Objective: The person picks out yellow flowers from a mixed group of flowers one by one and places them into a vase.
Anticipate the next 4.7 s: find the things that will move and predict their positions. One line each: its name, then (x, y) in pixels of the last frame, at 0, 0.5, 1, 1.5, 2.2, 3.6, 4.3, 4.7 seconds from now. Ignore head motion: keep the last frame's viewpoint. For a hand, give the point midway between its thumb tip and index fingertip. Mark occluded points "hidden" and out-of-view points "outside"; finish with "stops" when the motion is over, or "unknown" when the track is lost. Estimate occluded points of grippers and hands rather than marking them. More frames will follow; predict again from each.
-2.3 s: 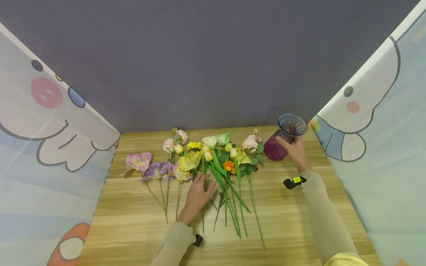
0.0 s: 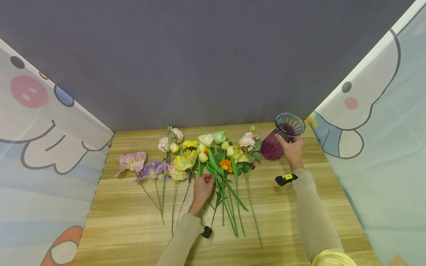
pale yellow tulip: (214, 177) (214, 176) (212, 165) (209, 150) (221, 103) (272, 113) (280, 123) (280, 123)
left hand: (213, 179) (212, 178) (210, 166) (208, 148) (222, 103) (270, 106) (261, 133) (251, 147)

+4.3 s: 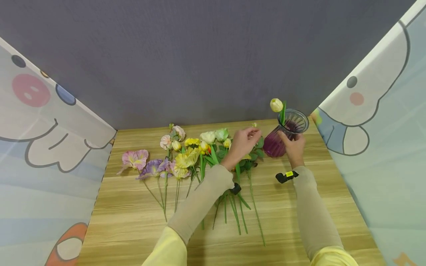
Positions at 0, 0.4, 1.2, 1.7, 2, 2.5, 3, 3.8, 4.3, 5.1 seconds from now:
pale yellow tulip: (239, 176) (239, 176) (239, 176) (239, 176) (239, 176) (239, 176) (238, 175) (239, 172) (241, 170) (242, 162)
left hand: (264, 130) (254, 144) (241, 161) (238, 166) (237, 169) (238, 173) (240, 176) (240, 172) (241, 169) (241, 161)

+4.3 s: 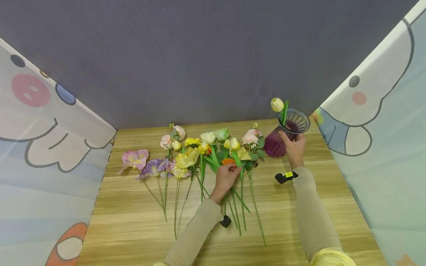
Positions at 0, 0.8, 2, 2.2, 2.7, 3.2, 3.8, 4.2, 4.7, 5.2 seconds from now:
pale yellow tulip: (241, 170) (242, 163) (229, 117) (232, 107) (252, 102) (266, 105) (285, 114) stops
left hand: (241, 170) (241, 161) (227, 114) (230, 104) (248, 99) (263, 105) (268, 119) (264, 128) (259, 141) (249, 153)

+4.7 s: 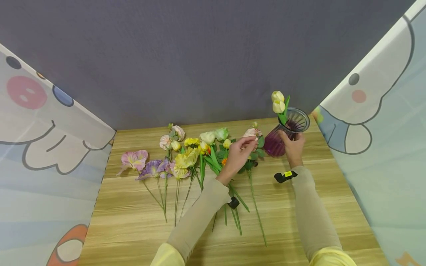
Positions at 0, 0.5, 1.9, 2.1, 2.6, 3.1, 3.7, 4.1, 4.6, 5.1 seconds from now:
pale yellow tulip: (218, 166) (218, 166) (218, 166) (218, 166) (216, 166) (217, 166) (216, 165) (215, 161) (216, 154) (212, 134)
left hand: (258, 140) (249, 153) (215, 168) (215, 168) (216, 166) (215, 167) (213, 167) (212, 162) (214, 154) (211, 135)

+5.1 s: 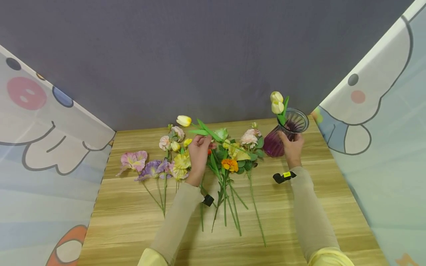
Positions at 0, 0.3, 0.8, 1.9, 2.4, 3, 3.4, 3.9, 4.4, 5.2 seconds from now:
pale yellow tulip: (211, 135) (218, 122) (230, 108) (266, 106) (266, 106) (272, 111) stops
left hand: (210, 135) (216, 121) (228, 107) (264, 112) (254, 103) (266, 110) (262, 128) (249, 150) (239, 161) (226, 172)

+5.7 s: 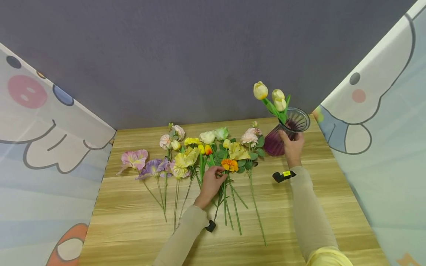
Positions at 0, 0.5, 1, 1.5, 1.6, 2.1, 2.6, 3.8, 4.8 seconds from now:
pale yellow tulip: (224, 171) (223, 171) (221, 170) (220, 166) (221, 164) (221, 153) (215, 134) (222, 94) (261, 100)
left hand: (226, 175) (225, 176) (221, 173) (221, 168) (221, 167) (221, 155) (219, 135) (229, 92) (268, 104)

